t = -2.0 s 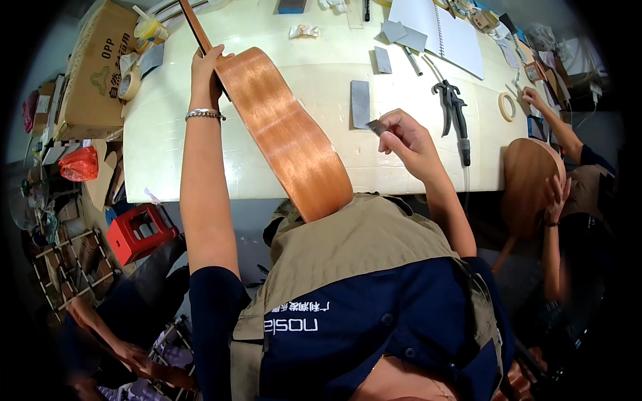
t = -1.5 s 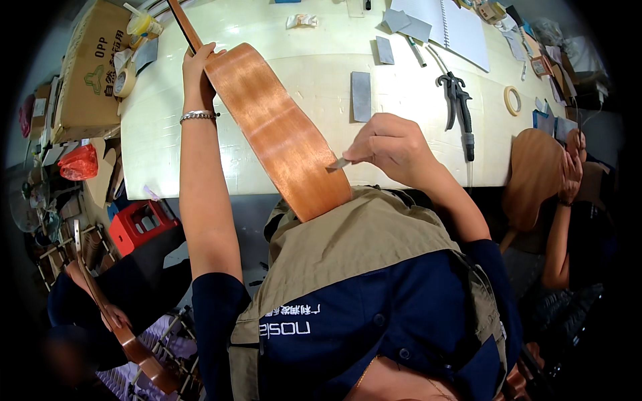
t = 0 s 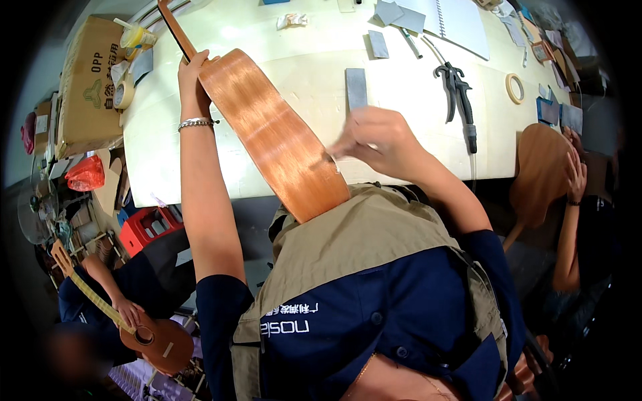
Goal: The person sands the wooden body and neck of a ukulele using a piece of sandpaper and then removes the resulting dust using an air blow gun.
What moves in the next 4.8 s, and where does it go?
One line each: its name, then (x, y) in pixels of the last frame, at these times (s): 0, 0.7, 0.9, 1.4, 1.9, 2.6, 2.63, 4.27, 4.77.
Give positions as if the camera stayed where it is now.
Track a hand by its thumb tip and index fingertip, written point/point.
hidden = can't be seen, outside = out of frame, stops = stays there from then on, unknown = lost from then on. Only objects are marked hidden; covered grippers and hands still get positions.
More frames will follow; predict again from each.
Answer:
wooden ukulele: (257, 115) (255, 117) (254, 119) (256, 118) (252, 118) (246, 119) (246, 118) (232, 142) (228, 138)
small metal scraper blade: (329, 155) (324, 144) (324, 150) (326, 147) (319, 142) (316, 138) (312, 134) (427, 107) (427, 107)
long gray sandpaper piece: (356, 91) (356, 91) (356, 91) (356, 91) (356, 91) (356, 91) (356, 91) (304, 92) (348, 79)
left hand: (206, 50)/(202, 55) (204, 54)/(200, 59) (202, 55)/(198, 59) (205, 52)/(201, 58) (205, 53)/(201, 60) (199, 56)/(200, 64) (199, 56)/(200, 65) (136, 184)/(145, 191) (145, 169)/(154, 176)
right hand: (339, 152)/(342, 150) (337, 144)/(332, 140) (342, 145)/(331, 145) (343, 142)/(331, 144) (336, 137)/(326, 138) (332, 134)/(324, 136) (332, 134)/(323, 135) (312, 142)/(316, 79) (320, 123)/(327, 69)

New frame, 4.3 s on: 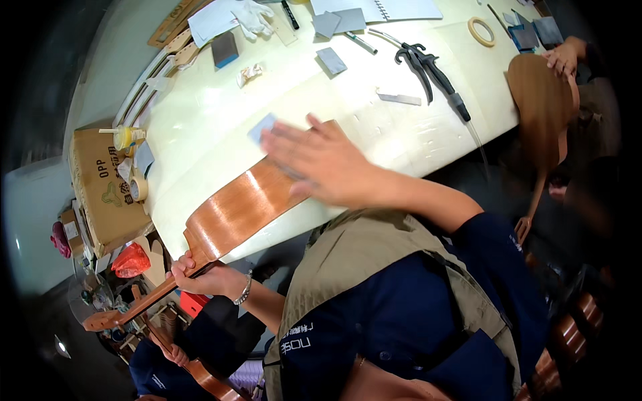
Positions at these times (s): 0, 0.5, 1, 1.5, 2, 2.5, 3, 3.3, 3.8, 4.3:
wooden ukulele: (239, 209) (237, 203) (244, 208) (245, 194) (233, 202) (238, 189) (225, 155) (221, 174) (235, 175) (238, 170)
long gray sandpaper piece: (276, 145) (307, 114) (290, 127) (330, 139) (311, 132) (283, 122) (246, 106) (243, 135) (306, 107) (280, 113)
left hand: (174, 268)/(184, 272) (178, 252)/(187, 255) (206, 228)/(206, 212) (211, 228)/(215, 222) (166, 239)/(163, 240) (162, 217)/(150, 224) (194, 125)/(162, 134) (178, 152)/(157, 159) (178, 174)/(159, 179) (163, 197)/(152, 199)
right hand: (297, 189)/(275, 136) (297, 171)/(280, 123) (292, 176)/(279, 135) (332, 150)/(326, 127) (338, 110)/(311, 118) (302, 159)/(286, 106) (281, 196)/(247, 125) (268, 181)/(239, 100) (324, 131)/(302, 89) (287, 145)/(263, 101)

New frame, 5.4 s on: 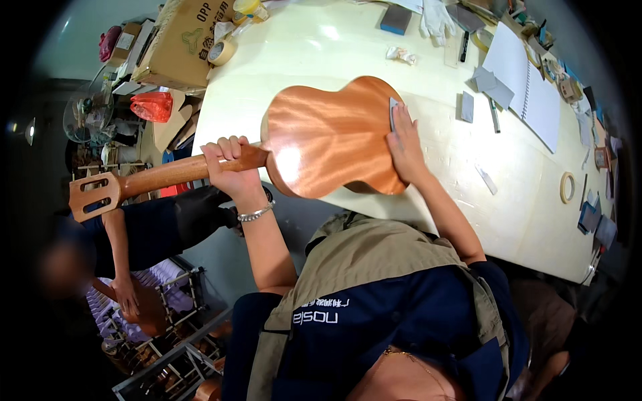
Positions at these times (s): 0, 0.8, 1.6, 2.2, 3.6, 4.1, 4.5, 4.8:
wooden ukulele: (311, 142) (326, 148) (329, 149) (341, 142) (319, 146) (302, 129) (292, 134) (302, 142)
long gray sandpaper piece: (394, 118) (395, 100) (359, 105) (313, 168) (421, 127) (423, 182) (482, 211) (465, 199)
left hand: (200, 149)/(218, 160) (217, 158)/(225, 175) (222, 153)/(230, 171) (217, 157)/(226, 177) (214, 151)/(222, 166) (164, 147)/(191, 132) (382, 144)/(376, 131) (382, 170)/(384, 151)
right hand: (386, 138)/(395, 106) (372, 114)/(377, 84) (347, 130)/(350, 95) (323, 213)/(329, 163) (405, 137)/(414, 117) (416, 191)/(430, 169) (477, 216)/(489, 201) (454, 205)/(471, 185)

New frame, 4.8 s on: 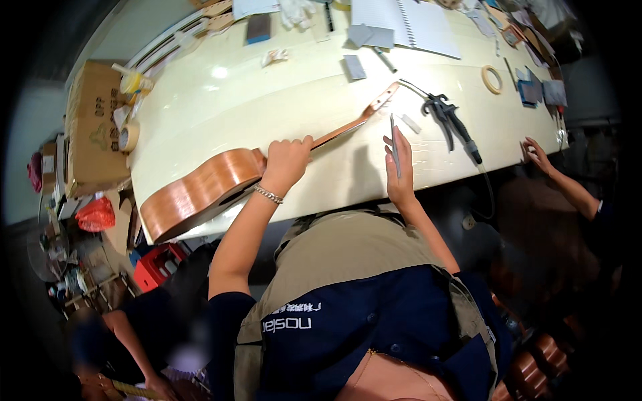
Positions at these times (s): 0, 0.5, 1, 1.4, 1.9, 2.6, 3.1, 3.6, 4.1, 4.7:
wooden ukulele: (223, 177) (219, 183) (222, 185) (231, 174) (233, 172) (229, 177) (232, 191) (236, 188) (233, 191) (221, 187)
long gray sandpaper piece: (395, 145) (269, 154) (273, 162) (286, 162) (360, 123) (420, 79) (400, 97) (316, 142) (311, 146) (291, 135)
left hand: (306, 164)/(298, 146) (253, 182)/(232, 147) (255, 181)/(233, 149) (251, 181)/(232, 149) (249, 185)/(230, 151) (247, 189)/(236, 167) (275, 205)/(266, 179) (276, 203)/(268, 176) (279, 208)/(267, 178) (247, 178)/(226, 152)
right hand: (388, 157)/(394, 130) (288, 182)/(268, 154) (287, 176)/(272, 148) (289, 185)/(292, 152) (351, 154)/(352, 121) (405, 98)/(412, 74) (384, 124)/(390, 96) (309, 175)/(306, 143) (318, 170)/(315, 141) (291, 165)/(285, 134)

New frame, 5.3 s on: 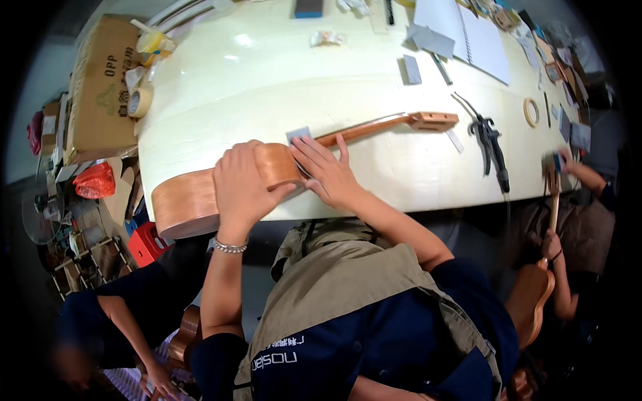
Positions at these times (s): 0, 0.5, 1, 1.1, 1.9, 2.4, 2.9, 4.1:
wooden ukulele: (256, 178) (252, 166) (265, 188) (267, 191) (281, 191) (246, 227) (222, 223) (247, 178)
long gray sandpaper piece: (301, 147) (320, 134) (434, 119) (452, 120) (480, 133) (483, 92) (485, 77) (410, 123)
left hand: (288, 184)/(259, 146) (277, 165)/(255, 129) (296, 194)/(263, 158) (300, 195)/(264, 162) (369, 148)/(363, 123) (330, 121)/(338, 106) (299, 115)/(298, 91) (337, 147)/(344, 135)
right hand: (303, 182)/(296, 145) (329, 165)/(332, 130) (420, 141)/(432, 116) (425, 137)/(435, 114) (475, 146)/(472, 131) (484, 128)/(483, 101) (479, 127)/(504, 85) (379, 159)/(392, 125)

